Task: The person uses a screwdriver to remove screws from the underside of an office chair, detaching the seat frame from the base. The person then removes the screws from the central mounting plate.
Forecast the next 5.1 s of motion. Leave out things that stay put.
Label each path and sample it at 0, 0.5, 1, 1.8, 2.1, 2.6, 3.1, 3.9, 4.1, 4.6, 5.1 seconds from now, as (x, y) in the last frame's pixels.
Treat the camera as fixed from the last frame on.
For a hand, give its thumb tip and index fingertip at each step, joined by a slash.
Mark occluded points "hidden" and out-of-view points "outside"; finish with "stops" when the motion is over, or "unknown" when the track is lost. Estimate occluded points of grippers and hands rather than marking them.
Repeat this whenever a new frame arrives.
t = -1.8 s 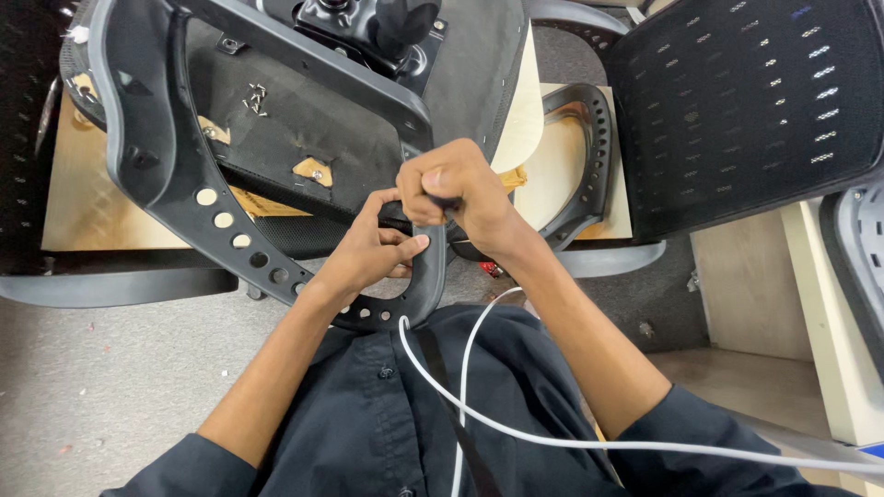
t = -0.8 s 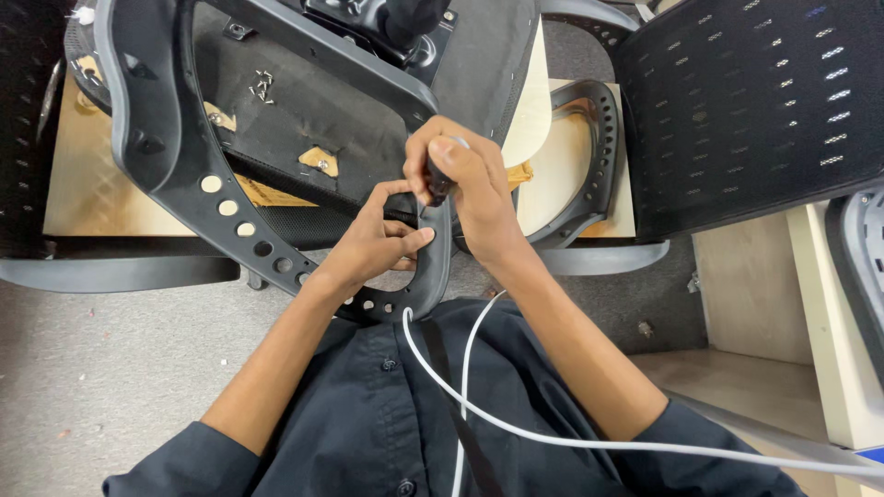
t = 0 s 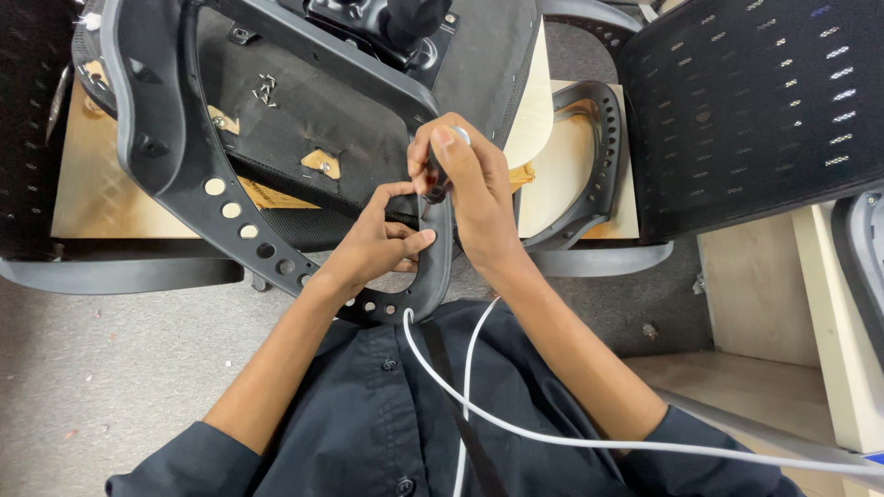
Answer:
black and red screwdriver: (437, 178) (409, 212) (442, 182) (450, 178) (412, 229) (458, 176) (445, 180) (465, 172) (451, 180) (458, 183) (447, 183)
left hand: (429, 235)/(412, 191) (433, 238)/(419, 197) (427, 233)/(411, 191) (429, 233)/(410, 190) (430, 251)/(428, 218) (429, 231)/(412, 187) stops
right hand: (451, 135)/(423, 163) (401, 216)/(400, 236) (447, 146)/(432, 192) (465, 146)/(437, 188) (396, 232)/(410, 255) (481, 137)/(445, 179) (466, 149)/(430, 187) (499, 131)/(457, 175) (464, 148)/(442, 199) (492, 145)/(444, 184) (459, 147)/(435, 199)

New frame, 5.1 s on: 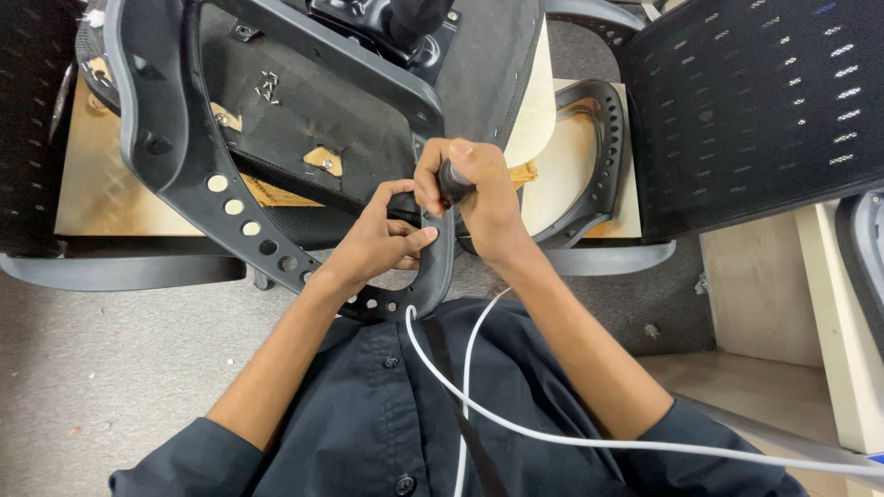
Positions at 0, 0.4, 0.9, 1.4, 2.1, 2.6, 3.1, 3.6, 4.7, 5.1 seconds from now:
black and red screwdriver: (450, 182) (456, 179) (448, 178) (440, 191) (425, 170) (431, 181) (439, 175) (426, 169) (411, 197) (440, 178)
left hand: (432, 231)/(413, 188) (432, 231)/(415, 187) (433, 230)/(414, 186) (431, 224)/(414, 193) (429, 207)/(423, 202) (431, 211)/(427, 200) (453, 214)/(433, 131) (445, 196)/(426, 143) (462, 209)/(409, 148) (456, 223)/(403, 145)
right hand: (463, 146)/(439, 198) (471, 143)/(445, 199) (476, 136)/(439, 171) (431, 187)/(437, 216) (412, 198)/(444, 152) (422, 209)/(437, 158) (443, 198)/(440, 149) (435, 203)/(434, 142) (424, 223)/(427, 180) (430, 211)/(439, 173)

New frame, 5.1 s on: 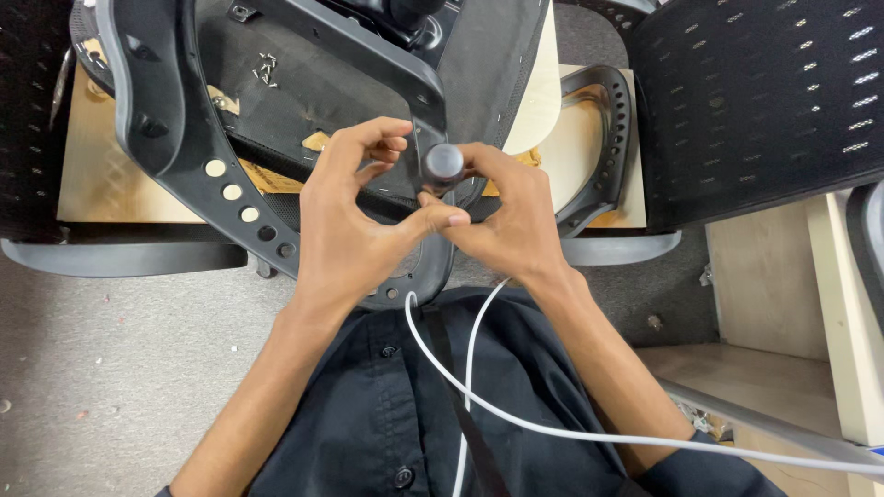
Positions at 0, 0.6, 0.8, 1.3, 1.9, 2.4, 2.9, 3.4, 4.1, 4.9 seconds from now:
black and red screwdriver: (441, 168) (455, 165) (446, 165) (440, 161) (432, 157) (461, 154) (427, 153) (439, 154) (443, 163) (452, 174)
left hand: (456, 214)/(401, 134) (425, 226)/(418, 219) (428, 226)/(423, 228) stops
right hand: (430, 202)/(439, 163) (426, 193)/(441, 144) (424, 199)/(429, 148) (416, 191)/(429, 145) (436, 188)/(424, 134) (434, 169)/(451, 126) (418, 184)/(415, 124) (418, 184)/(423, 120) (422, 189)/(429, 140) (432, 192)/(435, 141)

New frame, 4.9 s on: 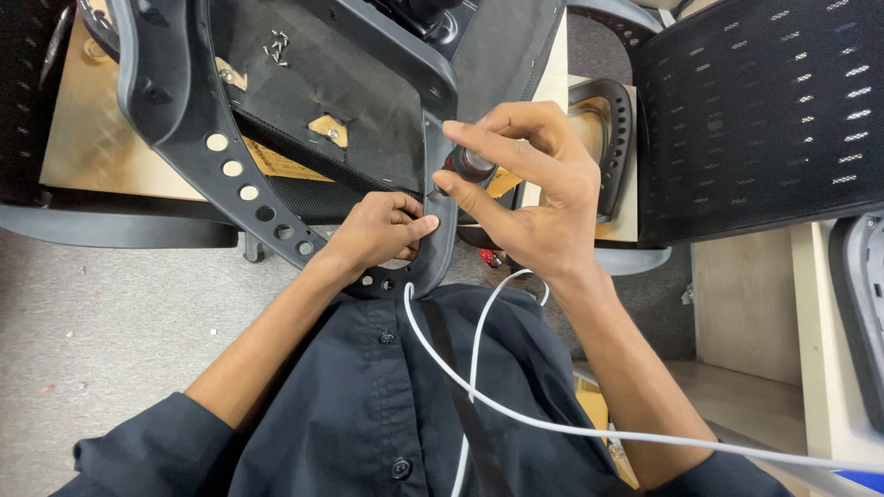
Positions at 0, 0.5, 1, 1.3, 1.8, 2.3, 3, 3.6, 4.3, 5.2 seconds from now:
black and red screwdriver: (466, 166) (473, 171) (475, 165) (478, 170) (489, 163) (508, 160) (515, 153) (509, 149) (510, 140) (513, 135)
left hand: (434, 219)/(427, 222) (434, 223)/(421, 221) (433, 214)/(426, 189) (435, 215)/(426, 193) (433, 213)/(421, 195) (432, 202)/(423, 193) (430, 194)/(407, 201) (433, 199)/(416, 205) (319, 112)/(323, 116) (366, 115)/(363, 113)
right hand: (444, 182)/(453, 130) (452, 184)/(462, 129) (482, 178)/(491, 107) (464, 188)/(483, 130) (495, 177)/(518, 100) (516, 170)/(551, 103) (524, 160)/(561, 98) (516, 158)/(556, 87) (505, 147)/(539, 80) (506, 145)/(544, 84)

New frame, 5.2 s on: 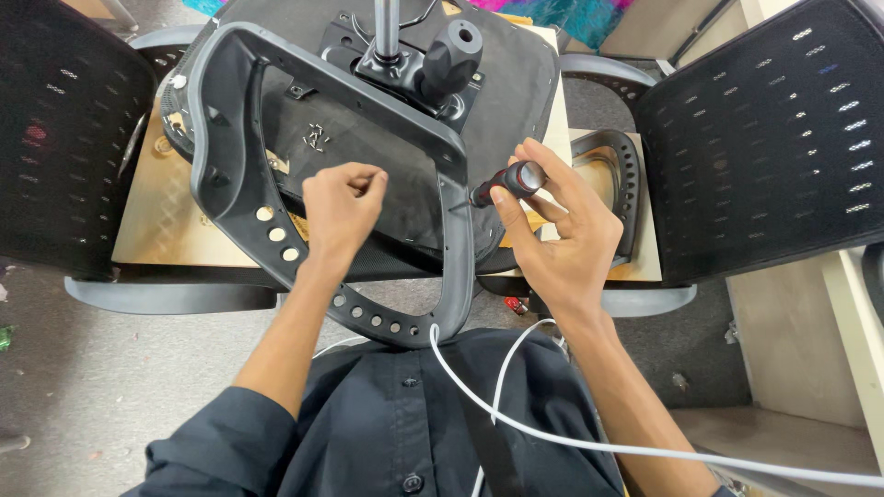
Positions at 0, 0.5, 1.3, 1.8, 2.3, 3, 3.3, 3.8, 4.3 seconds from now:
black and red screwdriver: (504, 185) (512, 163) (474, 140) (476, 126) (470, 140) (462, 124) (450, 130) (457, 122) (450, 127)
left hand: (381, 173)/(378, 171) (429, 205)/(430, 205) (427, 192)/(428, 196) (444, 202)/(431, 192) (444, 203)/(432, 195) (445, 205)/(430, 190) (447, 199)/(432, 191) stops
right hand: (499, 194)/(526, 142) (504, 174)/(537, 132) (463, 148)/(486, 99) (469, 133)/(480, 75) (472, 153)/(469, 108) (470, 129)/(455, 90) (451, 89)/(448, 105) (458, 61)/(467, 108) (460, 69)/(456, 114)

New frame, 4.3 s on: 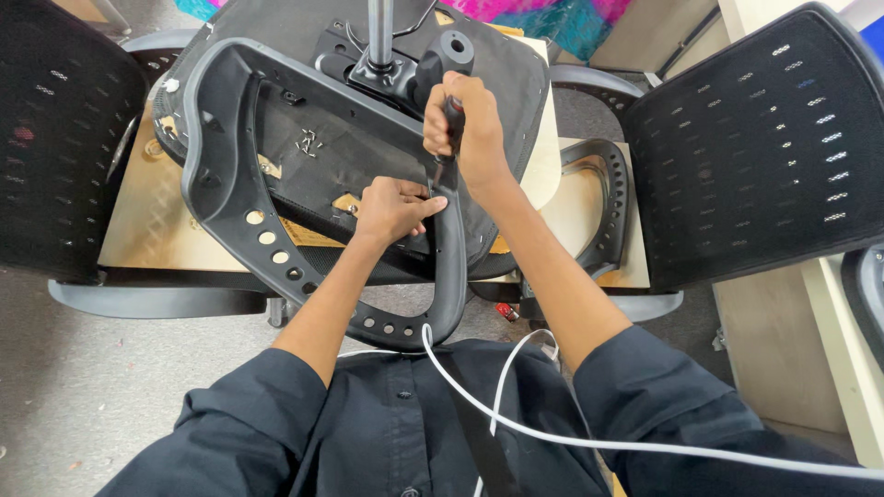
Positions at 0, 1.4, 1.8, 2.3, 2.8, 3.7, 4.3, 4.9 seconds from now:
black and red screwdriver: (447, 134) (435, 138) (444, 125) (437, 139) (441, 138) (454, 131) (452, 134) (428, 148)
right hand: (457, 77)/(453, 120) (426, 94)/(430, 140) (467, 79)/(439, 117) (441, 91)/(428, 133) (441, 97)/(438, 142) (470, 74)/(449, 110) (451, 88)/(453, 135) (415, 115)/(421, 152)

